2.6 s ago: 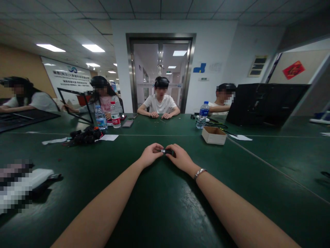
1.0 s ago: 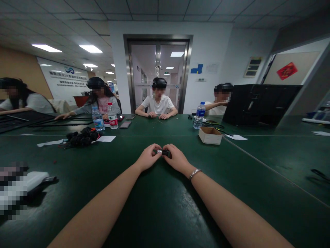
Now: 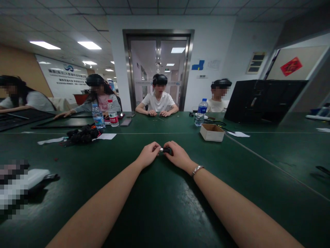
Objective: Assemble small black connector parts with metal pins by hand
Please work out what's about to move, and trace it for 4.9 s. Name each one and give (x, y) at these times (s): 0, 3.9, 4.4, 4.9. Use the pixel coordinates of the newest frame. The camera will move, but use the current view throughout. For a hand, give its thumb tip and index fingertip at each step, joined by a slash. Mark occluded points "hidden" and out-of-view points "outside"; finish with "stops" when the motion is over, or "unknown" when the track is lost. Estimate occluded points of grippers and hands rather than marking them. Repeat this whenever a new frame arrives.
chunky black connector housing: (168, 151) hidden (277, 172) (275, 170)
left hand: (160, 148)/(161, 150) (55, 180)/(60, 176) (55, 181)/(60, 176) (77, 174)/(82, 170)

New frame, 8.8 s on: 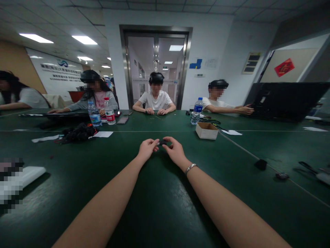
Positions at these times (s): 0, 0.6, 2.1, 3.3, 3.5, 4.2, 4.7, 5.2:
left hand: (160, 139)/(158, 145) (161, 141)/(159, 143) (162, 142)/(161, 141) (160, 142)/(160, 144) (162, 145)/(160, 143) (160, 141)/(159, 140) (159, 141)/(160, 142) (160, 146)/(160, 141)

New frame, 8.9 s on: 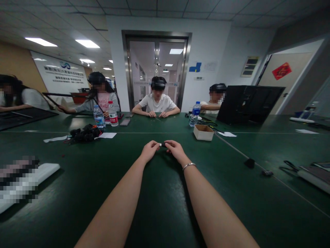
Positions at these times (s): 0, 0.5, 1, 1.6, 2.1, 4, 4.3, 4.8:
small silver-tipped plug: (159, 145) (160, 144) (160, 145) (159, 144) (158, 145) (81, 160) (76, 162) hidden
left hand: (159, 144)/(160, 146) (160, 145)/(160, 144) (161, 146)/(161, 143) (159, 141)/(160, 148) (158, 139)/(158, 150) (84, 159)/(82, 159) (77, 163)/(75, 165) (73, 162)/(70, 164)
right hand: (165, 144)/(164, 142) (166, 144)/(164, 142) (166, 144)/(164, 143) (164, 145)/(164, 143) (163, 146)/(163, 143) (238, 157)/(239, 151) (247, 158)/(245, 159) (241, 160)/(238, 161)

